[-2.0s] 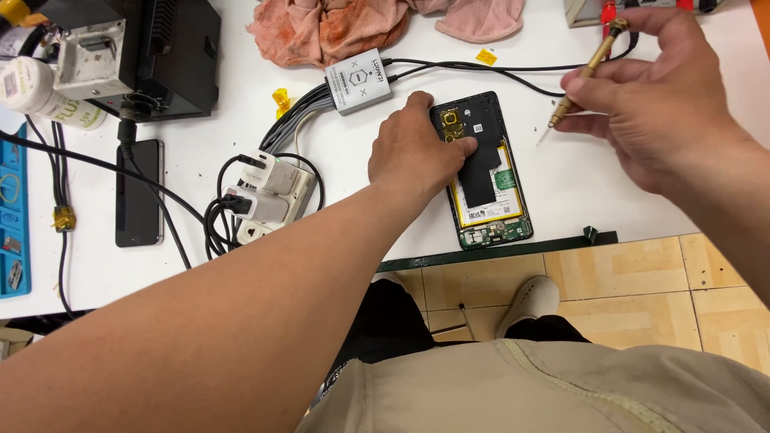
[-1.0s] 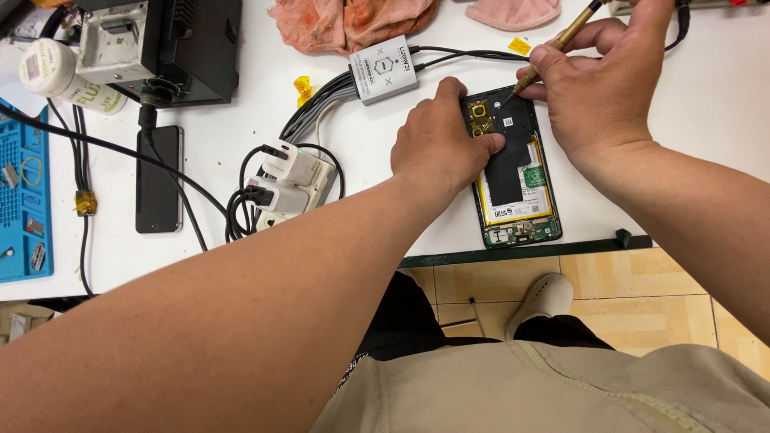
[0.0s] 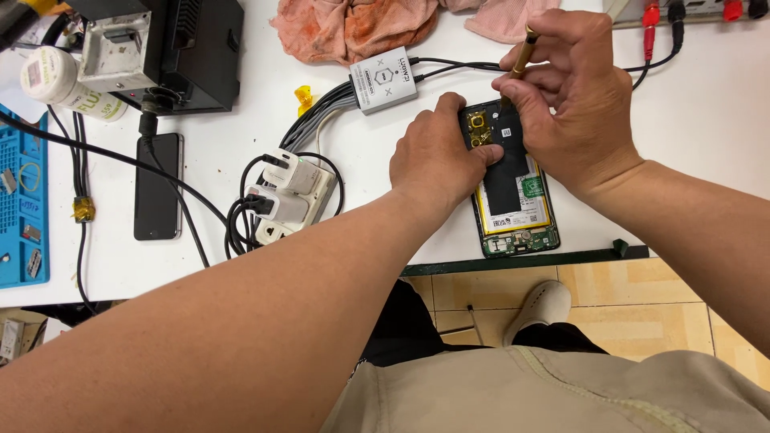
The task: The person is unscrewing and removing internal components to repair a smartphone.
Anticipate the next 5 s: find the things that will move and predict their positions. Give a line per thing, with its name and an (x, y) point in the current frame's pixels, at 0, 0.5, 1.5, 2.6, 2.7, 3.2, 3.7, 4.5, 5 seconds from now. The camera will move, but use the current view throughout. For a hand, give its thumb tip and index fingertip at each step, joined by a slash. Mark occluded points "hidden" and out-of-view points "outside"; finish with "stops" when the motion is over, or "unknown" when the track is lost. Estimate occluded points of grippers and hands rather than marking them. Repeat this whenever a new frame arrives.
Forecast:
brass precision screwdriver: (520, 64) (574, 52) (675, 127) (671, 119) stops
left hand: (500, 156)/(461, 108) (497, 145)/(453, 116) (497, 167)/(448, 109) (450, 153)/(424, 136) (449, 155)/(427, 140) (464, 161)/(435, 130) (483, 174)/(443, 135) (511, 164)/(510, 182) (505, 153)/(506, 175)
right hand: (515, 82)/(546, 37) (580, 57)/(636, 3) (659, 118)/(715, 80) (631, 70)/(624, 65) (604, 80)/(594, 76) (563, 110)/(567, 89) (528, 176)/(525, 140) (532, 181)/(541, 167) (538, 179)/(533, 173)

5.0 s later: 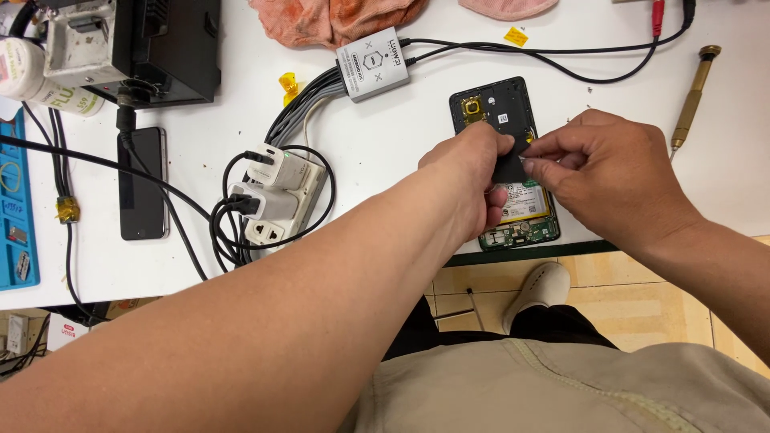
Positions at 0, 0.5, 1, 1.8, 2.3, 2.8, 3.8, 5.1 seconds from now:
opened smartphone with exposed battery: (505, 164) (503, 166) (505, 165) (513, 146) outside hidden hidden outside
left hand: (504, 137)/(503, 161) (499, 134)/(504, 147) (467, 118)/(475, 140) (475, 127)/(482, 117) outside unknown
right hand: (538, 166)/(534, 158) (541, 171)/(534, 161) (550, 157)/(543, 145) (557, 102)/(554, 84) outside unknown

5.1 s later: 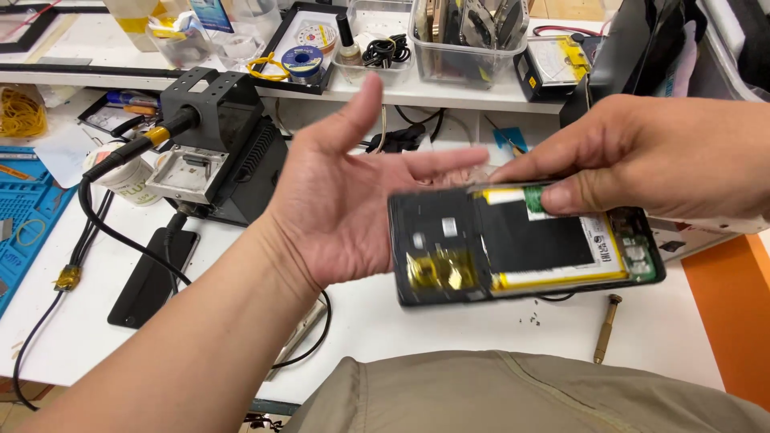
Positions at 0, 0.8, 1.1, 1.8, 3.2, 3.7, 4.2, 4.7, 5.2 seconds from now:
opened smartphone with exposed battery: (525, 241) (462, 157) (465, 165) (467, 174) (472, 165) (474, 167) (477, 241) (493, 242) (484, 304)
left hand: (364, 73)/(487, 157) (410, 42)/(506, 127) (405, 33)/(519, 120) (416, 68)/(510, 137) (377, 84)/(501, 119) (385, 84)/(505, 123) (448, 104)/(552, 186) (458, 206)/(463, 217) (463, 265)/(458, 264)
right hand: (545, 204)/(501, 192) (510, 211)/(519, 71) (500, 252)/(484, 66) (483, 291)/(447, 66) (495, 286)/(436, 53) (496, 289)/(440, 54) (528, 159)/(505, 157) (578, 265)/(552, 260) (606, 307)/(641, 310)

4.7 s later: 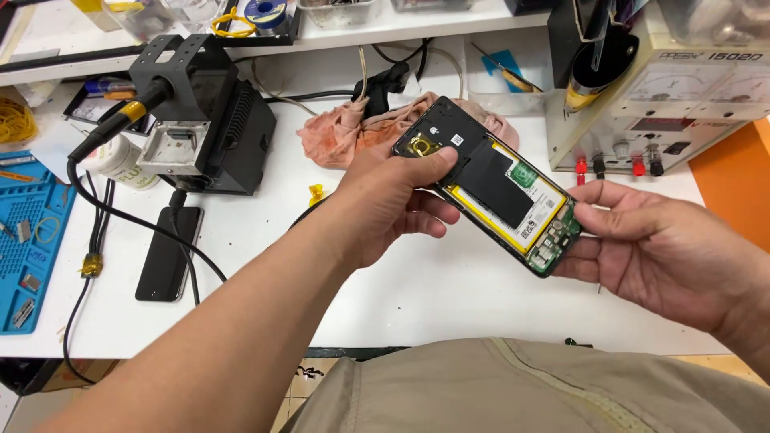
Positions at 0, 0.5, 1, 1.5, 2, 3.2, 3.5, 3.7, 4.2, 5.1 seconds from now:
opened smartphone with exposed battery: (491, 186) (487, 253) (478, 289) (480, 302) (478, 305) (457, 312) (457, 309) (459, 308) (469, 308) (453, 313)
brass precision screwdriver: (612, 256) (615, 264) (613, 245) (516, 244) (489, 280) (436, 272) (441, 263) (438, 267) (441, 275) (422, 288)
left hand: (448, 149)/(457, 163) (462, 215)/(458, 215) (459, 267)/(443, 246) (465, 276)/(447, 257) (454, 275)/(438, 266) (440, 299)/(446, 283) (445, 296)/(446, 275) (445, 294)/(449, 265) (453, 284)/(447, 259) (439, 295)/(433, 284)
right hand: (584, 201)/(556, 199) (618, 245)/(655, 244) (625, 237)/(620, 256) (524, 229)/(553, 185) (509, 233)/(528, 212) (466, 228)/(468, 228) (473, 220)/(478, 223) (465, 228)/(467, 224) (463, 232)/(462, 227) (444, 247)/(448, 245)

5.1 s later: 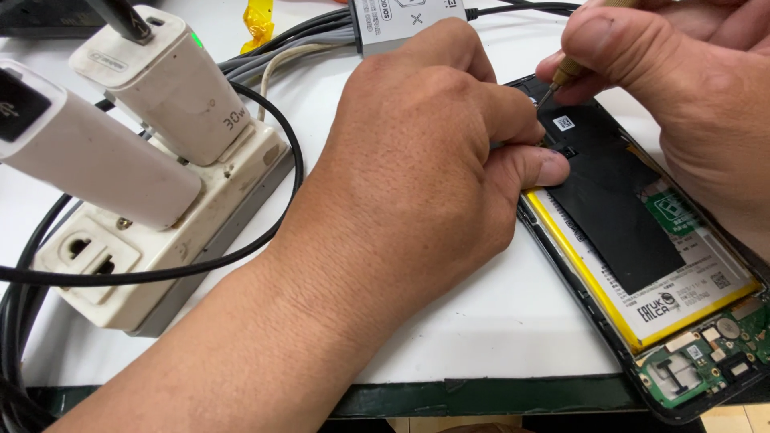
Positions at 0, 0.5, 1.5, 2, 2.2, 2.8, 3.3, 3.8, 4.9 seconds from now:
opened smartphone with exposed battery: (626, 223) (632, 231) (630, 238) (646, 237) (647, 238) (645, 237) (644, 237) (648, 239) (653, 248)
brass precision screwdriver: (590, 38) outside outside outside outside outside outside outside outside
right hand: (580, 14)/(569, 41) (572, 5)/(581, 2) outside outside outside outside outside outside (572, 37)/outside

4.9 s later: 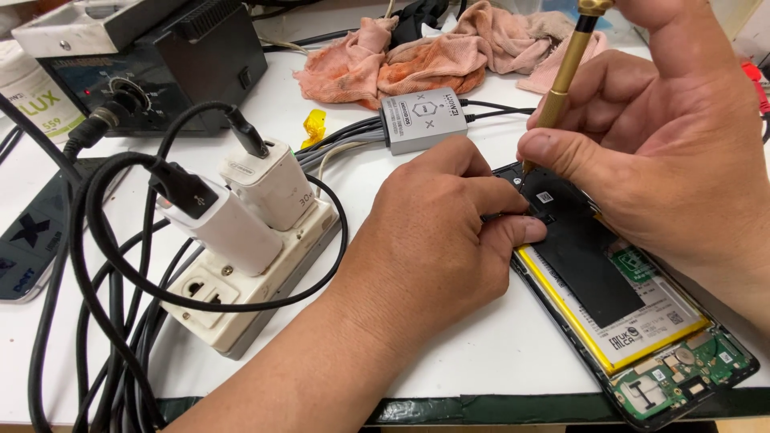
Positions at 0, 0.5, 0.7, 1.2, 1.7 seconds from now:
brass precision screwdriver: (558, 91) (559, 92) (559, 94) (576, 87) (611, 73)
left hand: (537, 231)/(525, 213) (537, 233)/(525, 212) (537, 233)/(526, 211) (537, 231)/(525, 214) (527, 214)/(492, 192)
right hand: (533, 138)/outside (545, 130)/outside (544, 134)/outside (553, 117)/outside (629, 45)/(636, 31)

